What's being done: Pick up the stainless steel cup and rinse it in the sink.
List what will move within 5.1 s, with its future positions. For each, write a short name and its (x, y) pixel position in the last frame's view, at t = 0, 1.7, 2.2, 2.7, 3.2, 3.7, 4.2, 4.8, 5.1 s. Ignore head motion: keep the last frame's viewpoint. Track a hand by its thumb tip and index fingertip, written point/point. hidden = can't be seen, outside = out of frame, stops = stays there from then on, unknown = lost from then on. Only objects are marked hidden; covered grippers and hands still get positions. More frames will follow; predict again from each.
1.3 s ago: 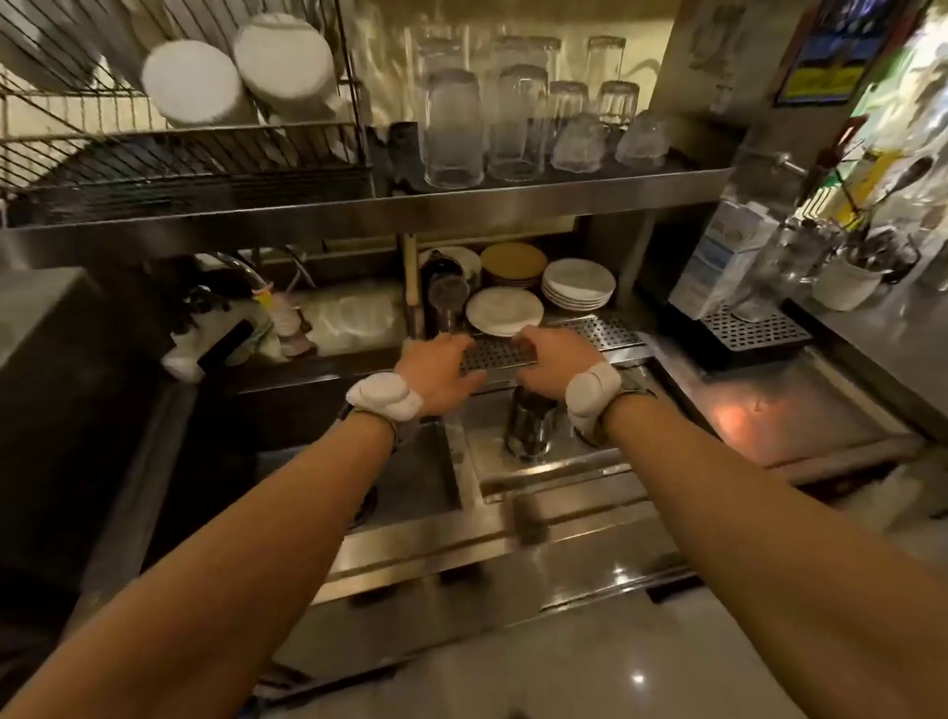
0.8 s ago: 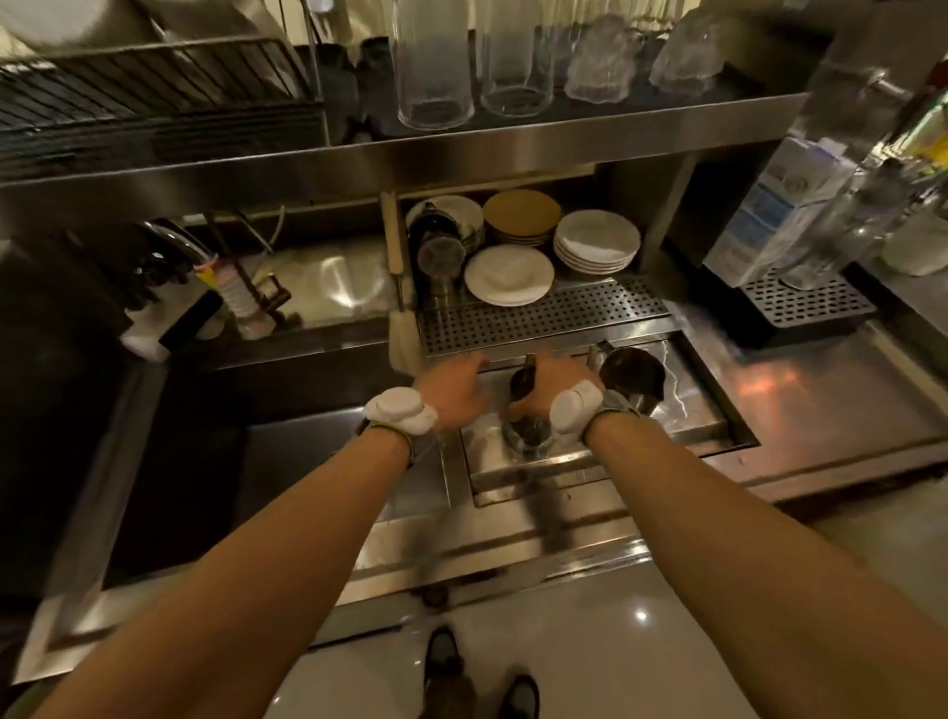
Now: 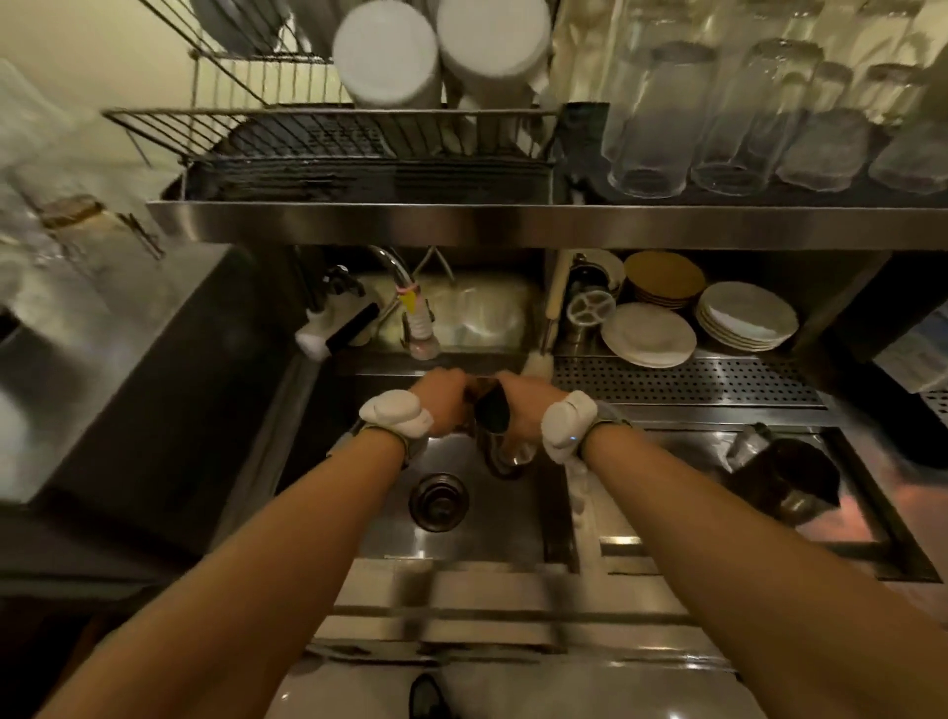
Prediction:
stainless steel cup with handle: (501, 431) (430, 364) (427, 368) (422, 363) (424, 364) (424, 371) (424, 370) (410, 375) (413, 369)
right hand: (498, 434)/(499, 395) (421, 381)/(429, 334) (415, 386)/(422, 339) (409, 377)/(421, 334) (415, 375)/(422, 334) (413, 382)/(421, 338) stops

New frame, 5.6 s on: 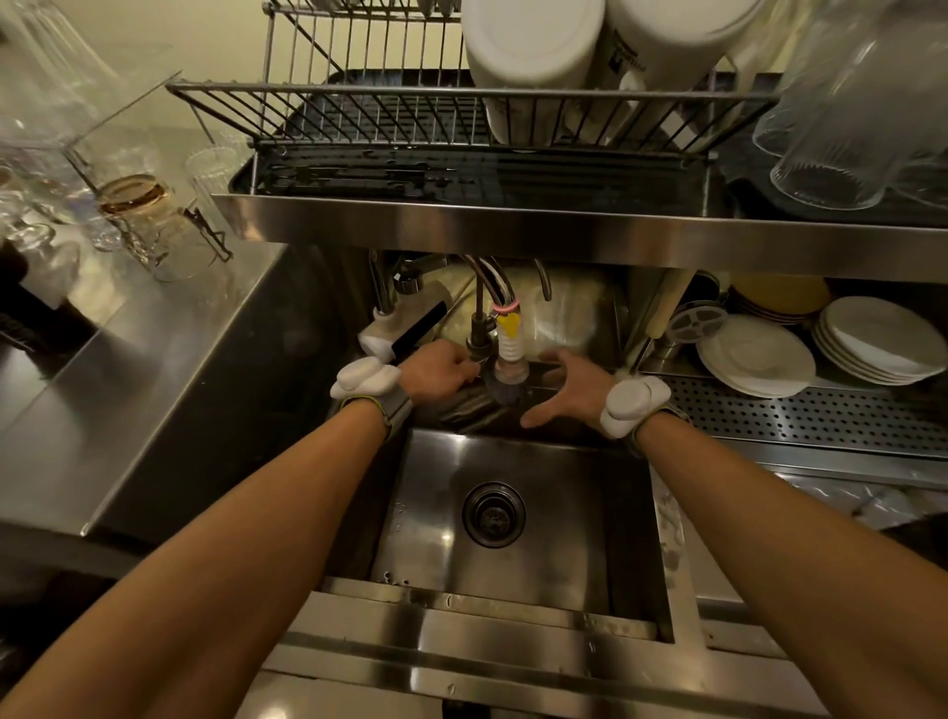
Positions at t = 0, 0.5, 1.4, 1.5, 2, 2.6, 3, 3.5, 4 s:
stainless steel cup with handle: (492, 397) (466, 404) (505, 400) (510, 391) (506, 396) (509, 393) (504, 404) (509, 403) (511, 400)
left hand: (478, 364)/(472, 382) (481, 369)/(462, 376) (476, 375)/(475, 397) (476, 372)/(481, 388) (446, 330)/(448, 355) (437, 337)/(436, 364) (443, 342)/(442, 366) (438, 349)/(436, 373) (477, 363)/(476, 391)
right hand: (522, 423)/(540, 354) (534, 417)/(540, 365) (515, 425)/(529, 359) (506, 417)/(523, 352) (492, 411)/(503, 357) (498, 403)/(502, 351) (499, 410)/(500, 360) (501, 411)/(501, 357) (504, 412)/(507, 357)

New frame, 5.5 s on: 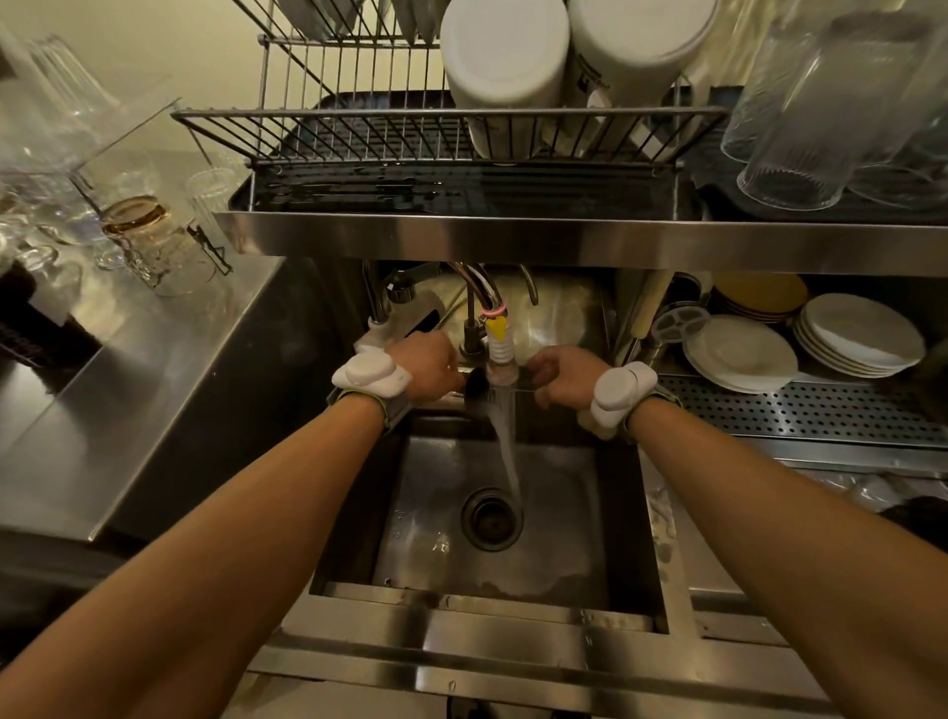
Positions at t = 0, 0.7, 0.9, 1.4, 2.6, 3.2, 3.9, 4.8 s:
stainless steel cup with handle: (456, 394) (501, 401) (495, 399) (495, 379) (501, 386) (497, 409) (469, 405) (456, 388)
left hand: (465, 375)/(447, 379) (476, 377)/(476, 394) (447, 340)/(452, 367) (428, 351)/(430, 380) (411, 352)/(415, 372) (477, 380)/(469, 404) (465, 386)/(454, 386) (464, 372)/(448, 374)
right hand: (538, 402)/(526, 368) (494, 414)/(509, 361) (488, 409)/(501, 358) (487, 394)/(499, 340) (489, 393)/(497, 344) (491, 415)/(508, 362) (516, 415)/(514, 380) (525, 404)/(527, 379)

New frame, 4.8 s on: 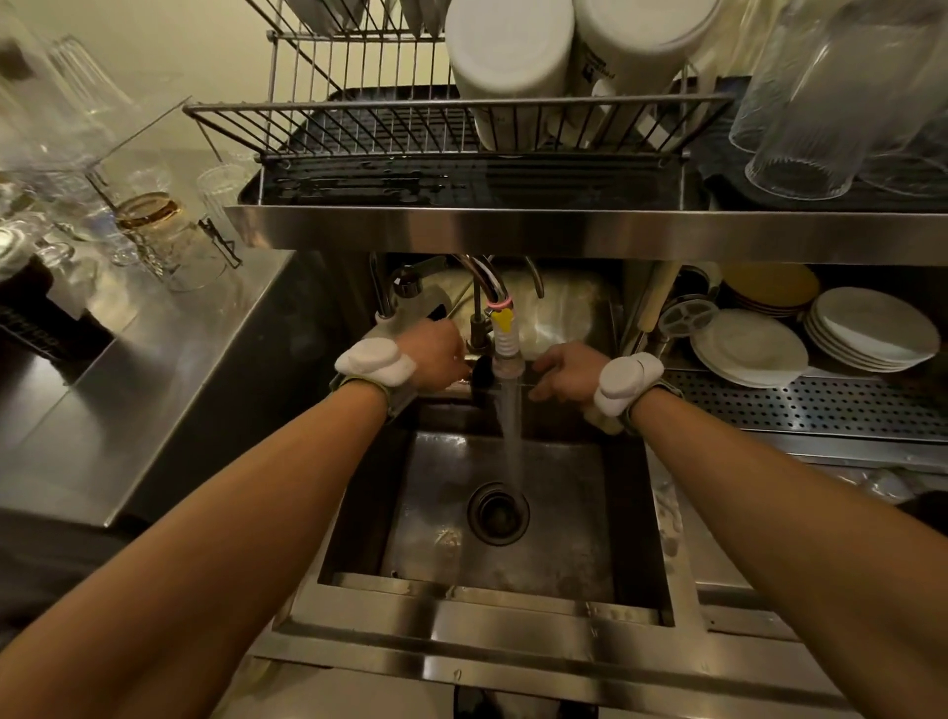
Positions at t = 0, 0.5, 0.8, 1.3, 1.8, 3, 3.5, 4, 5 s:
stainless steel cup with handle: (461, 381) (505, 385) (503, 387) (503, 377) (510, 385) (518, 402) (513, 407) (516, 402) (477, 408)
left hand: (468, 365)/(453, 367) (473, 364)/(480, 376) (448, 331)/(447, 359) (437, 348)/(424, 380) (434, 349)/(420, 380) (431, 353)/(425, 377) (439, 357)/(429, 385) (468, 364)/(463, 382) (477, 385)/(465, 387)
right hand: (530, 397)/(532, 373) (493, 395)/(518, 337) (487, 393)/(504, 342) (494, 389)/(509, 339) (496, 392)/(510, 341) (500, 402)/(509, 352) (496, 407)/(505, 358) (501, 407)/(518, 356) (530, 433)/(546, 380)

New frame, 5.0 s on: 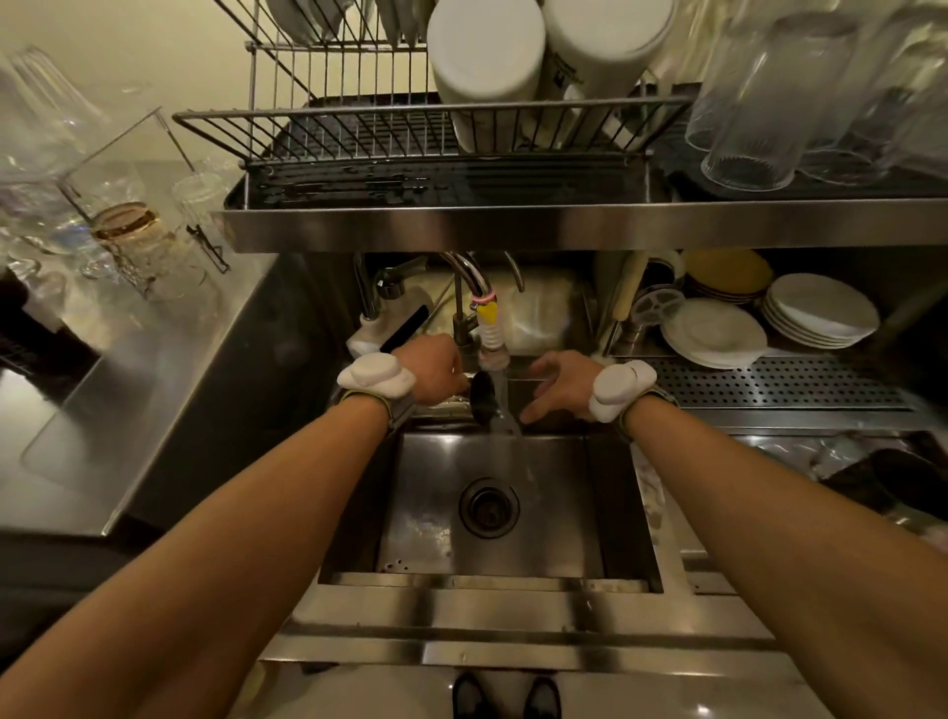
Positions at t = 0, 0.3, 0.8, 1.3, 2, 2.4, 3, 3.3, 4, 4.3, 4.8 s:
stainless steel cup with handle: (468, 400) (453, 403) (431, 338) (455, 406) (498, 406) (493, 422) (493, 416) (505, 420) (438, 368) (438, 338) (485, 412)
left hand: (467, 378)/(455, 380) (465, 372)/(447, 370) (447, 361)/(435, 357) (459, 369)/(448, 381) (462, 373)/(471, 394) (445, 372)/(440, 397) (432, 374)/(428, 400) (464, 388)/(458, 415) (463, 366)/(454, 361) (469, 362)/(462, 356) (467, 372)/(467, 395)
right hand: (521, 419)/(532, 370) (534, 417)/(537, 371) (529, 414)/(525, 373) (528, 430)/(529, 391) (476, 408)/(484, 391) (461, 426)/(491, 402) (473, 423)/(506, 384) (479, 422)/(513, 391) (501, 398)/(524, 371) (508, 392)/(526, 369) (498, 422)/(508, 401)

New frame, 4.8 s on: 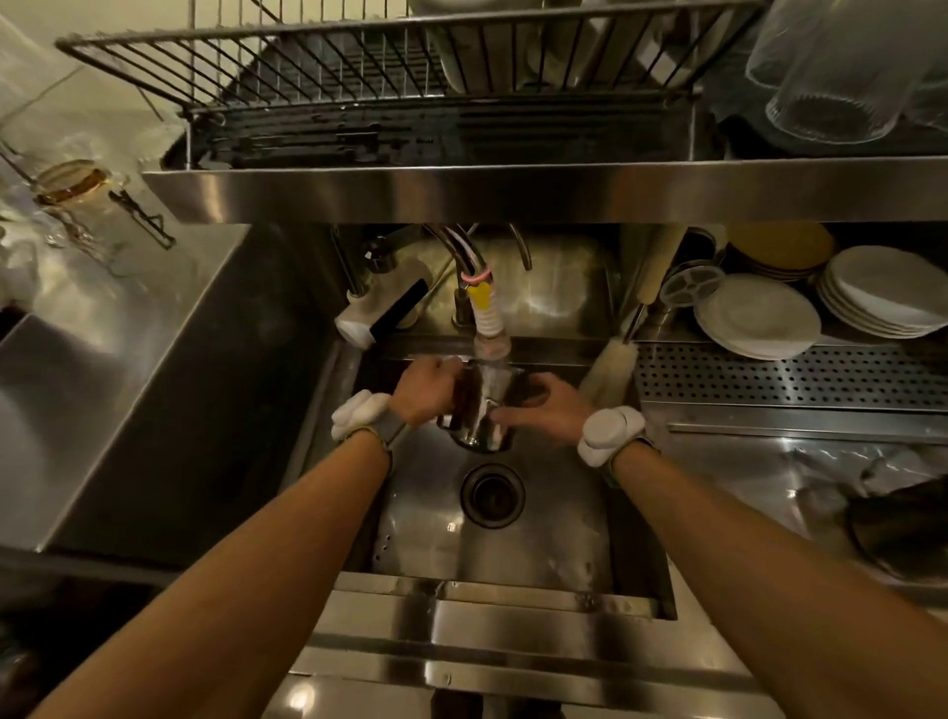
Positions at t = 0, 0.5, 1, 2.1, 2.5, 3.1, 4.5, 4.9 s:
stainless steel cup with handle: (483, 406) (494, 404) (490, 409) (500, 409) (492, 419) (483, 412) (494, 381) (495, 380)
left hand: (463, 361)/(464, 386) (449, 355)/(458, 384) (459, 354)/(469, 385) (464, 395)/(470, 403) (480, 382)/(480, 400) (495, 402)/(496, 404) (434, 393)/(445, 400) (437, 386)/(445, 396)
right hand: (497, 419)/(510, 394) (463, 403)/(496, 389) (483, 406)/(496, 408) (503, 380)/(505, 404) (496, 382)/(493, 406) (516, 377)/(500, 384) (552, 357)/(550, 376) (545, 357)/(541, 374)

